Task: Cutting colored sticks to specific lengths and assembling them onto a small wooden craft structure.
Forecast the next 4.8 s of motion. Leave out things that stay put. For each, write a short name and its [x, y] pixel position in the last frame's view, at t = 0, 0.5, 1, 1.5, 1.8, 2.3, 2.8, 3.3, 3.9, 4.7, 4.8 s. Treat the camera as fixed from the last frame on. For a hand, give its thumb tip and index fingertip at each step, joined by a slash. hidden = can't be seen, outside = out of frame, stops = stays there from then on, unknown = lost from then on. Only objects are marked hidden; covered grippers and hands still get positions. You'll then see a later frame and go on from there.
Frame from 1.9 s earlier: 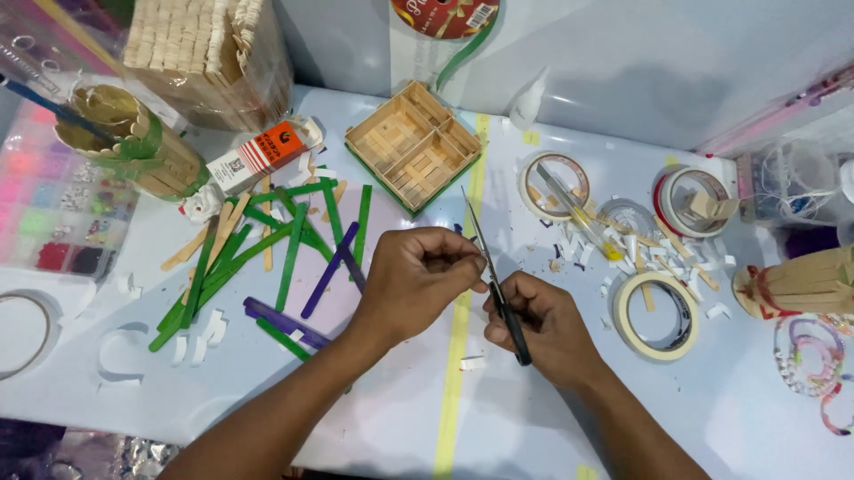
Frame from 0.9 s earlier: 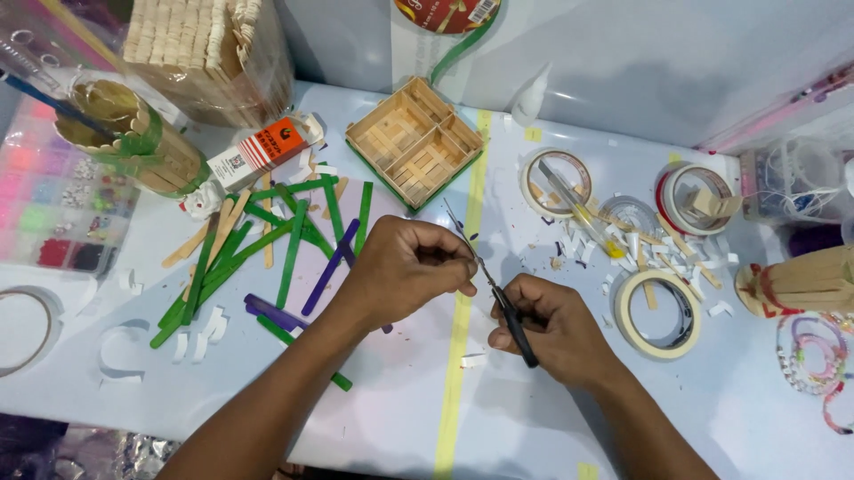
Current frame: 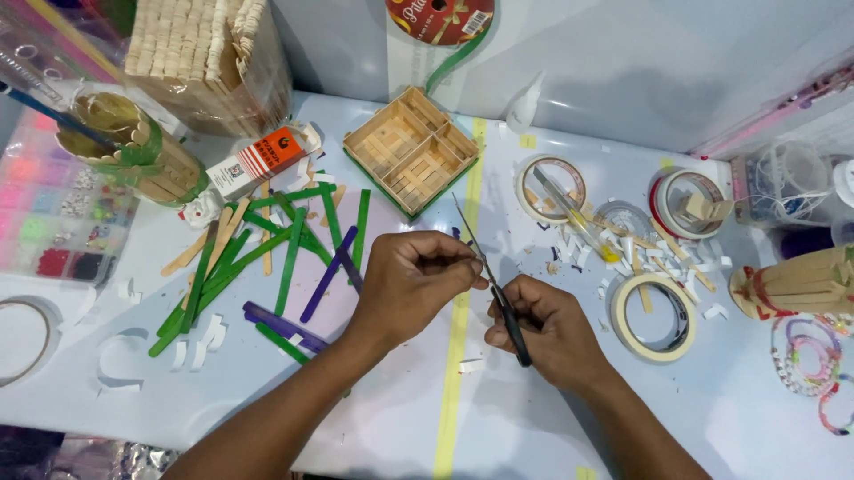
black-handled scissors: [495, 289] [496, 287] [494, 293] [491, 295] [492, 295] [497, 291] [498, 292] [495, 295] [530, 253] [505, 246] [505, 246]
tiny purple stick piece: [480, 263] [485, 261] [481, 268] [474, 269] [474, 269] [477, 264] [475, 264] [468, 261] [433, 220] [469, 248] [475, 252]
left hand: [475, 268]/[482, 263] [483, 261]/[486, 260] [478, 271]/[482, 269] [477, 275]/[476, 271] [477, 275]/[474, 270] [473, 268]/[474, 267] [471, 267]/[472, 264] [463, 263]/[467, 260] [429, 221]/[436, 221] [456, 251]/[466, 246] [465, 259]/[472, 256]
right hand: [480, 328]/[495, 320] [477, 324]/[489, 316] [481, 330]/[489, 318] [479, 336]/[491, 324] [482, 336]/[494, 325] [486, 333]/[499, 323] [485, 335]/[501, 327] [483, 339]/[499, 329] [529, 290]/[566, 274] [552, 282]/[550, 261] [524, 274]/[517, 255]

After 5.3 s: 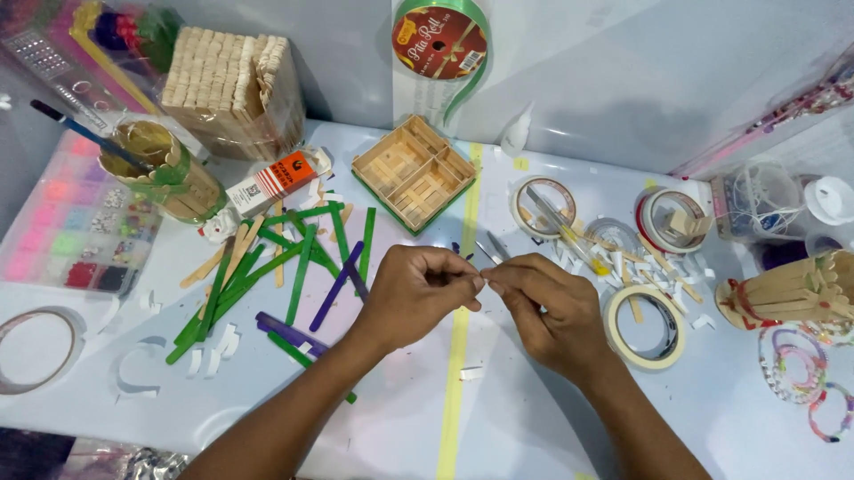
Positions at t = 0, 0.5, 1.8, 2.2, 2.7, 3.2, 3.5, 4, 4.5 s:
wooden stick tray with compartments: [414, 172] [414, 172] [414, 172] [414, 172] [416, 171] [419, 190] [411, 189] stops
tiny purple stick piece: [480, 277] [493, 285] [490, 276] [499, 267] [482, 255] [409, 214] stops
left hand: [477, 284]/[485, 283] [484, 284]/[493, 292] [483, 281]/[492, 285] [453, 247]/[456, 241] [414, 223]/[413, 216] [414, 227]/[409, 222] [408, 217]/[404, 218] [414, 220]/[405, 212] [411, 229]/[407, 218]
right hand: [499, 274]/[481, 278] [507, 281]/[494, 279] [505, 271]/[494, 279] [513, 264]/[504, 270] [493, 249]/[488, 250] [417, 218]/[417, 219] [410, 215]/[414, 218] [407, 215]/[409, 213] [412, 216]/[409, 210]

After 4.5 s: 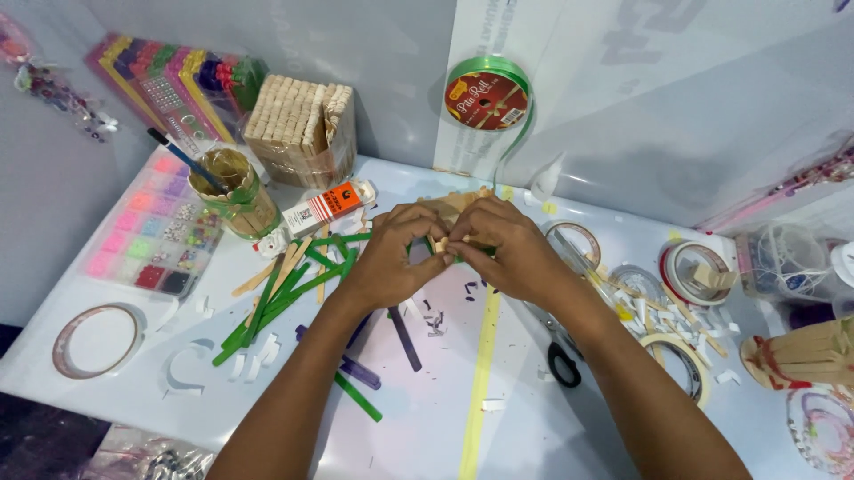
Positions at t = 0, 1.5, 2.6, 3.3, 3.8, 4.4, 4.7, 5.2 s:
wooden stick tray with compartments: [451, 220] [456, 223] [454, 225] [457, 226] [468, 226] [453, 220] stops
right hand: [451, 247]/[449, 241] [454, 254]/[450, 251] [455, 251]/[452, 247] [472, 236]/[455, 238] [516, 209]/[496, 200] [448, 245]/[440, 251] [444, 244]/[442, 254] [442, 249]/[444, 249]

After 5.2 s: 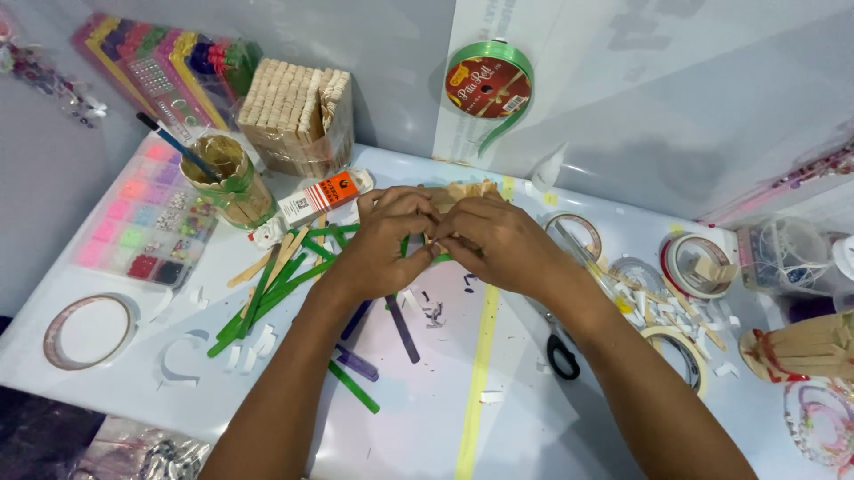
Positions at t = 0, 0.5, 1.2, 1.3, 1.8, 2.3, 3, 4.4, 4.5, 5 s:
left hand: [438, 247]/[436, 247] [435, 253]/[435, 249] [422, 260]/[432, 255] [423, 259]/[432, 256] [422, 260]/[432, 255] [425, 247]/[427, 242] [426, 244]/[429, 240] [420, 244]/[426, 241] [420, 243]/[425, 240] [435, 243]/[443, 238]
right hand: [441, 240]/[443, 240] [462, 232]/[464, 227] [464, 275]/[456, 262] [446, 280]/[436, 257] [487, 283]/[489, 249] [495, 291]/[497, 250] [483, 239]/[496, 204] [462, 187]/[450, 175] [488, 204]/[472, 199] [486, 283]/[480, 276]

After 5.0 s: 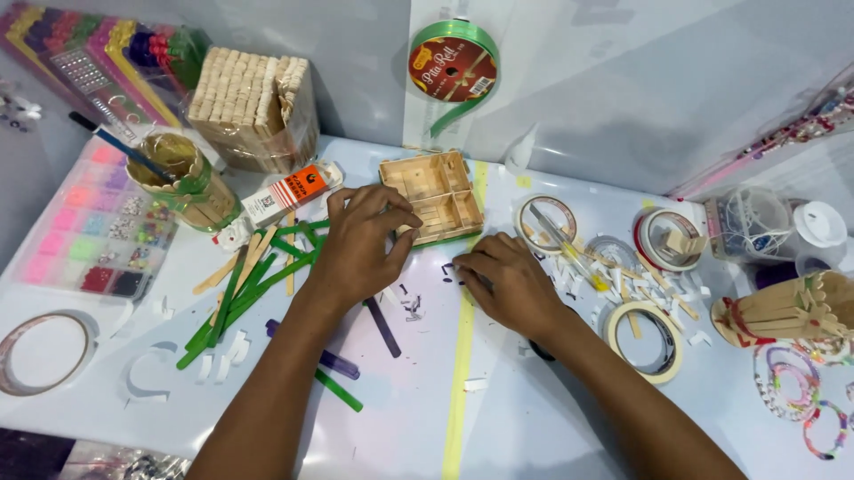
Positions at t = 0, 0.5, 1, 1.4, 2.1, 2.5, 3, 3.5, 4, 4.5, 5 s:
left hand: [408, 234]/[416, 229] [427, 268]/[439, 266] [418, 275]/[433, 275] [431, 283]/[446, 284] [433, 274]/[450, 269] [432, 261]/[446, 252] [431, 258]/[443, 251] stops
right hand: [463, 271]/[457, 265] [461, 258]/[460, 253] [483, 281]/[478, 276] [478, 286]/[469, 277] [489, 280]/[482, 268] [474, 259]/[466, 255] [476, 252]/[472, 248] [479, 257]/[469, 249] [477, 258]/[470, 256] [494, 259]/[482, 256] [479, 268]/[460, 264]

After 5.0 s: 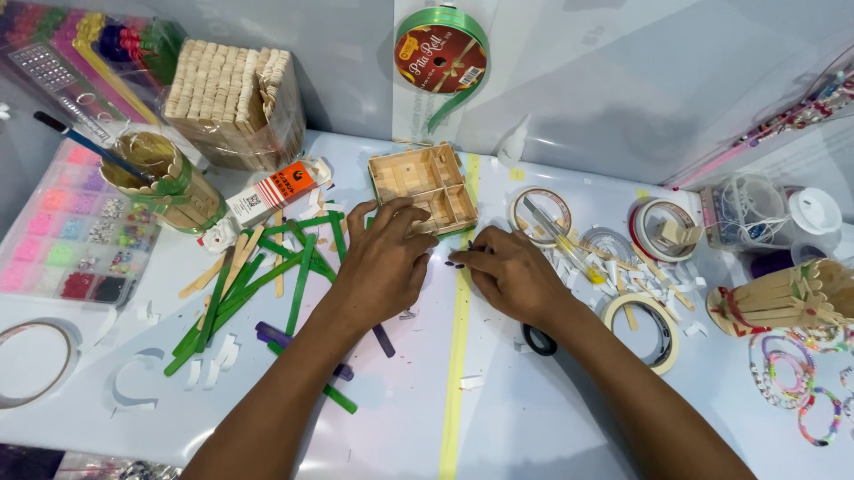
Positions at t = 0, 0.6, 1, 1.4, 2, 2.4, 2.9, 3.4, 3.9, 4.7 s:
bright purple craft stick: hidden hidden hidden hidden hidden hidden [327, 298] [338, 290] [331, 275] [318, 267]
dark purple craft stick: [382, 339] [382, 339] [382, 339] [382, 339] [382, 339] [382, 339] [382, 339] [382, 339] [368, 309] [354, 329]
left hand: [421, 258]/[432, 247] [422, 258]/[433, 246] [421, 258]/[433, 246] [393, 235]/[413, 231] [410, 239]/[420, 228] [398, 230]/[415, 216] [282, 287]/[297, 279] [323, 309]/[318, 316] [317, 296]/[322, 285] [316, 295]/[311, 280]
right hand: [473, 263]/[454, 260] [477, 256]/[455, 250] [487, 262]/[471, 264] [473, 264]/[460, 266] [461, 282]/[443, 276] [466, 285]/[449, 265] [505, 327]/[492, 308] [498, 331]/[487, 316] [363, 336]/[390, 311] [367, 345]/[378, 328]

